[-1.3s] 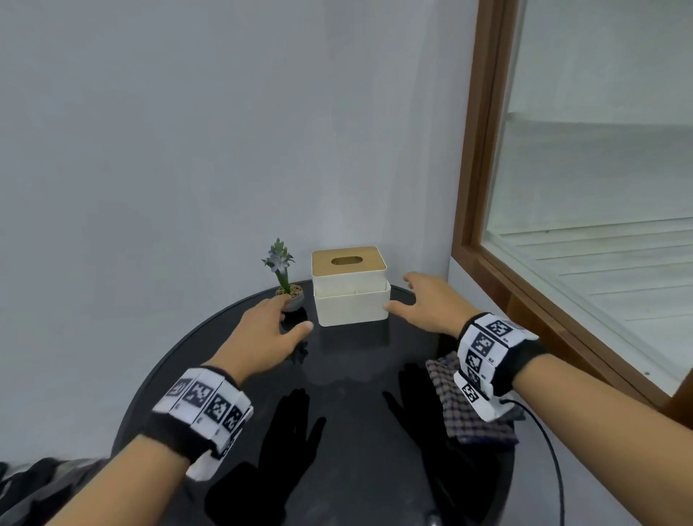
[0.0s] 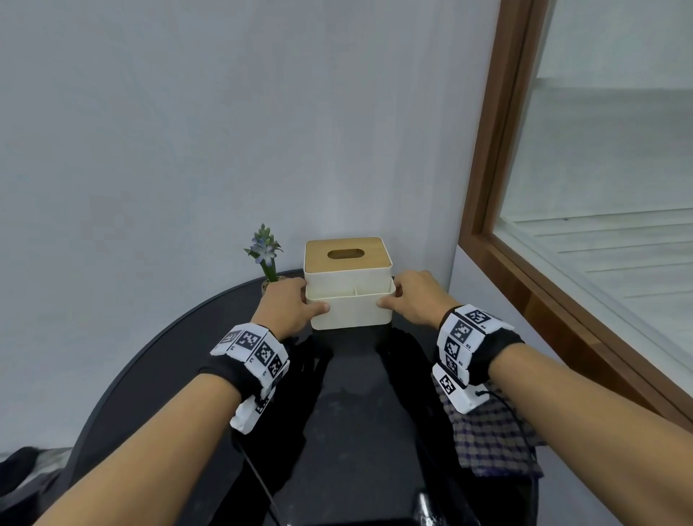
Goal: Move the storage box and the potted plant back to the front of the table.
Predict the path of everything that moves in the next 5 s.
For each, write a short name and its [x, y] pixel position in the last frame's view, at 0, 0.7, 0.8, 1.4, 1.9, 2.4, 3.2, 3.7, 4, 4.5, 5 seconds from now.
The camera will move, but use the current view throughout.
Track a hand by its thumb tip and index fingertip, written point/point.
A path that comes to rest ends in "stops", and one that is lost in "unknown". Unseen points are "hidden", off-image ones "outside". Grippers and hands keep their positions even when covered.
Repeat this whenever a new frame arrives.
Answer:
cream storage box with wooden lid: [349, 283] [349, 316] [347, 321] [344, 341] [343, 342] [345, 341] stops
left hand: [327, 302]/[315, 296] [320, 338]/[307, 327] [319, 345]/[306, 330] [311, 371]/[300, 347] [317, 378]/[297, 349] [320, 378]/[305, 359] [321, 381]/[302, 357] [269, 340]/[240, 311] [274, 311]/[242, 291] [291, 302]/[264, 296] [288, 305]/[266, 297]
right hand: [377, 299]/[389, 295] [379, 340]/[403, 337] [379, 348]/[401, 341] [380, 375]/[402, 365] [372, 381]/[395, 347] [385, 376]/[390, 341] [378, 370]/[392, 321] [340, 368]/[360, 295] [328, 368]/[349, 300] [329, 373]/[345, 309] [335, 367]/[345, 306]

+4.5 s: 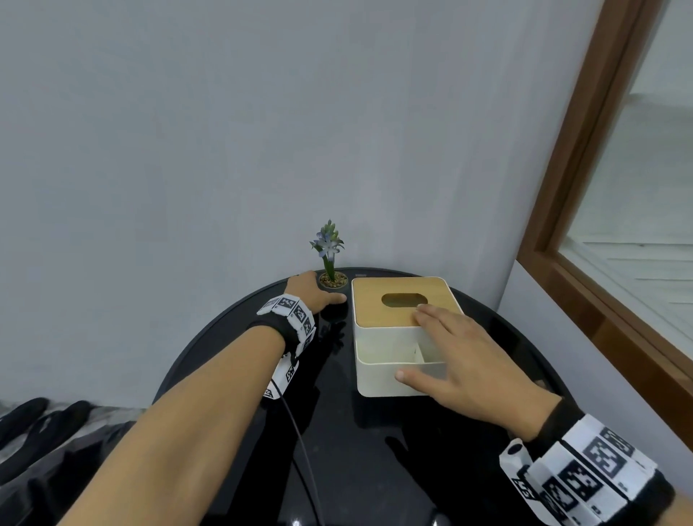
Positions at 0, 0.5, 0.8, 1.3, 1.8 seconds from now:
small potted plant with blue flowers: [330, 265] [330, 269] [320, 287] [316, 323] [311, 327]
left hand: [347, 297]/[320, 289] [345, 300]/[323, 290] [333, 321]/[316, 303] [327, 356]/[311, 332] [324, 363]/[307, 339]

